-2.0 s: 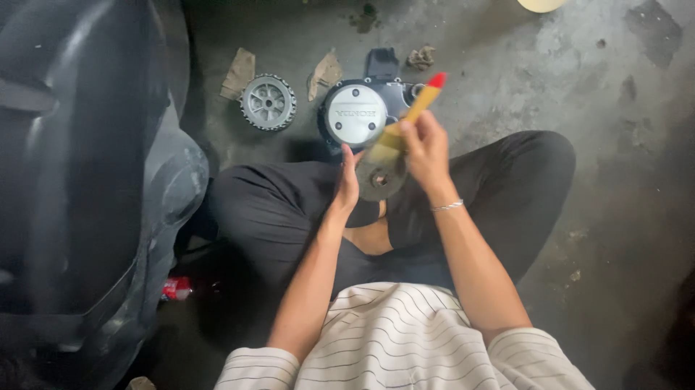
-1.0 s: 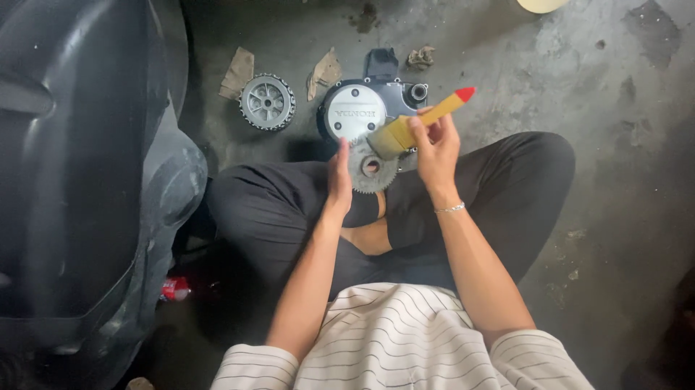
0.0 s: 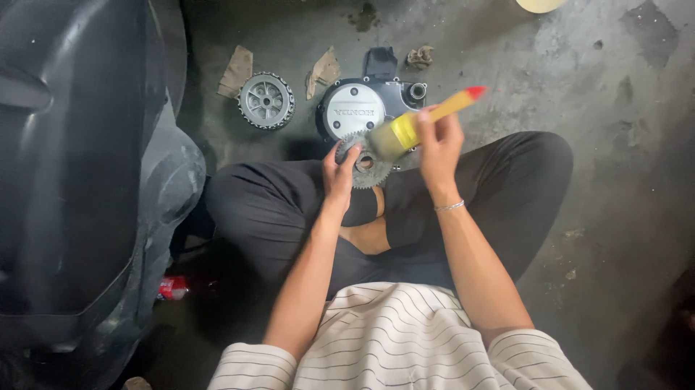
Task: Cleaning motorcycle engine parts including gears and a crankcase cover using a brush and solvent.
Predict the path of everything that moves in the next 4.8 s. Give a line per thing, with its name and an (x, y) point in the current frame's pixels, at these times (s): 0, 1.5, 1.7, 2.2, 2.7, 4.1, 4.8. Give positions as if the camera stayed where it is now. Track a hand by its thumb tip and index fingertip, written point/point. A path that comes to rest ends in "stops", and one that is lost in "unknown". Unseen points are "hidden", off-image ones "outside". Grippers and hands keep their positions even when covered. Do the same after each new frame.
flat steel toothed gear: (365, 160) (358, 151) (351, 149) (343, 150) (341, 147) (351, 149) (356, 156)
yellow paintbrush with red tip: (421, 122) (402, 129) (378, 145) (376, 141) (350, 144) (410, 150) (406, 157)
left hand: (357, 146)/(359, 141) (316, 145)/(345, 135) (307, 145)/(337, 131) (301, 146)/(330, 131) (300, 141)/(331, 130) (303, 147)/(331, 132) (306, 155)/(345, 134)
right hand: (424, 114)/(424, 113) (401, 126)/(400, 128) (381, 147)/(378, 141) (377, 144)/(372, 129) (342, 151)/(338, 141) (411, 146)/(413, 141) (409, 149)/(408, 146)

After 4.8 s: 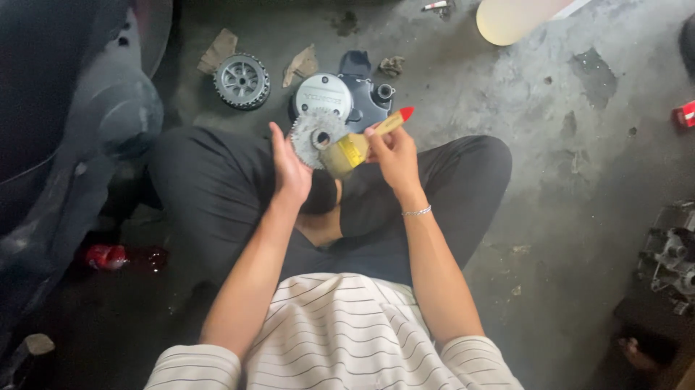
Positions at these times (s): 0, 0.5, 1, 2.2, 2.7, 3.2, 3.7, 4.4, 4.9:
flat steel toothed gear: (319, 138) (312, 139) (318, 139) (317, 136) (317, 139) (314, 137) (318, 136) (322, 126) (318, 117)
yellow paintbrush with red tip: (365, 141) (366, 143) (369, 145) (367, 143) (374, 141) (386, 131) (367, 140) (385, 110) (378, 103)
left hand: (269, 126)/(311, 116) (265, 123)/(306, 113) (270, 123)/(310, 117) (267, 119)/(310, 114) (265, 122)/(310, 115) (262, 124)/(307, 115) (269, 124)/(312, 114) (274, 107)/(309, 105) (303, 107)/(309, 100)
right hand: (368, 132)/(368, 131) (377, 131)/(374, 137) (376, 130)/(374, 135) (376, 132)/(374, 134) (380, 131)/(379, 128) (404, 126)/(402, 120) (379, 130)/(376, 126) (397, 101)/(394, 98) (366, 106)/(370, 97)

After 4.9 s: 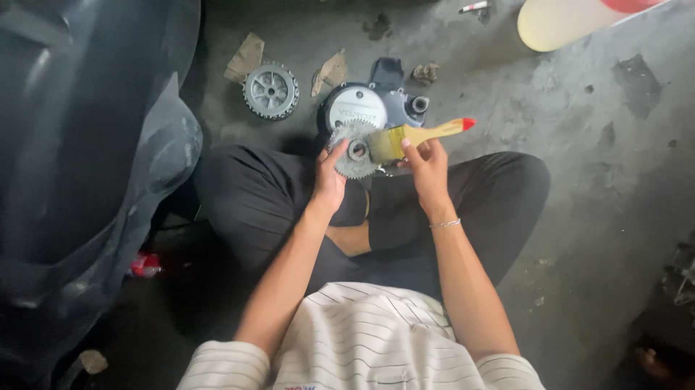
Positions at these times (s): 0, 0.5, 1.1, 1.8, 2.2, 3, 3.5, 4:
left hand: (343, 142)/(347, 130) (329, 141)/(345, 132) (324, 142)/(342, 130) (326, 143)/(332, 130) (348, 149)/(337, 137) (346, 148)/(345, 141) (344, 147)/(344, 140) (355, 151)/(347, 140)
right hand: (406, 141)/(408, 129) (398, 150)/(402, 138) (412, 145)/(415, 138) (413, 145)/(416, 132) (405, 147)/(407, 133) (405, 148)/(411, 135) (425, 137)/(432, 126) (428, 136)/(427, 127)

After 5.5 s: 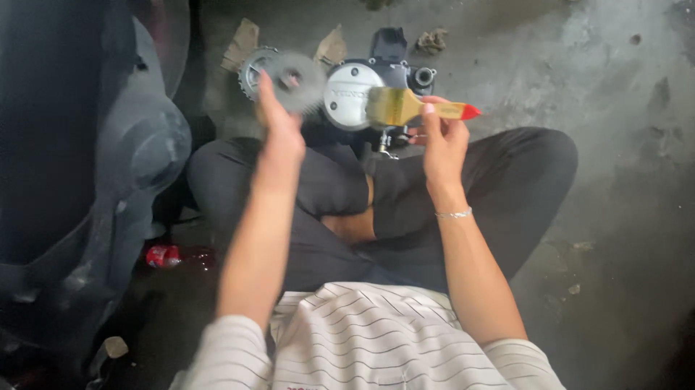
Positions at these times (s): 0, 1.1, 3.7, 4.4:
flat steel toothed gear: (292, 82) (257, 84) (266, 75) (266, 75)
yellow paintbrush with red tip: (420, 108) (410, 107) (357, 124) (355, 121)
left hand: (263, 75)/(273, 69) (223, 73)/(236, 81) (366, 129)/(378, 133) (349, 120)/(381, 125)
right hand: (431, 107)/(428, 99) (414, 118)/(411, 107) (499, 179)/(503, 163) (364, 149)/(374, 129)

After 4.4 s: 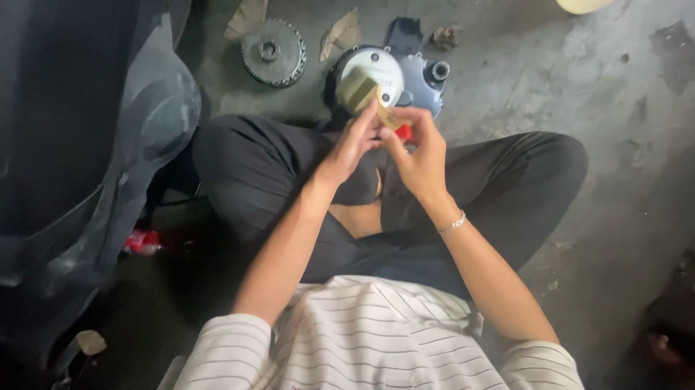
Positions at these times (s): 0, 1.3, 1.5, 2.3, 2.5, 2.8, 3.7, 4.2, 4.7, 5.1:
yellow paintbrush with red tip: (376, 105) (381, 96) (450, 82) (415, 82) (415, 82) (408, 86) (419, 84) (410, 88) (401, 91) (412, 83)
left hand: (369, 104)/(398, 113) (403, 152)/(400, 144) (400, 146)/(396, 138) (414, 153)/(385, 140) (415, 150)/(387, 143) (414, 151)/(387, 141) (409, 147)/(385, 146) (410, 152)/(391, 150) (406, 148)/(384, 147) (403, 145)/(382, 138)
right hand: (383, 134)/(396, 114) (419, 90)/(411, 89) (489, 85)/(473, 84) (461, 78)/(444, 76) (456, 78)/(439, 77) (446, 80)/(430, 79) (435, 83)/(444, 78) (425, 86)/(429, 82) (421, 88)/(423, 83) (434, 83)/(433, 80)

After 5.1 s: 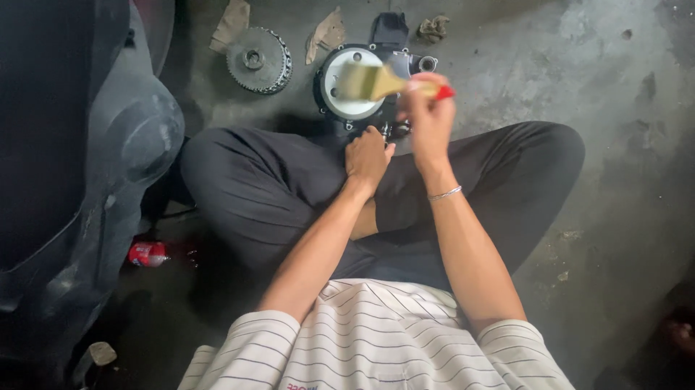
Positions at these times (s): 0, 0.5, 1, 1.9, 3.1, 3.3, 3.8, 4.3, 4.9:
yellow paintbrush with red tip: (393, 85) (423, 84) (422, 83) (377, 100) (359, 105) (434, 71) (420, 67) (402, 79) (374, 98)
left hand: (394, 144)/(373, 138) (385, 143)/(376, 137) (395, 144)/(367, 134) (392, 147)/(375, 133) (384, 146)/(372, 133) (391, 152)/(373, 142) (393, 157)/(378, 145) (391, 151)/(375, 146) (391, 144)/(391, 138)
right hand: (415, 83)/(415, 79) (440, 81)/(440, 79) (441, 79)/(439, 78) (397, 92)/(397, 88) (374, 102)/(377, 96) (441, 75)/(442, 72) (430, 71)/(432, 70) (421, 79)/(417, 73) (396, 98)/(398, 91)

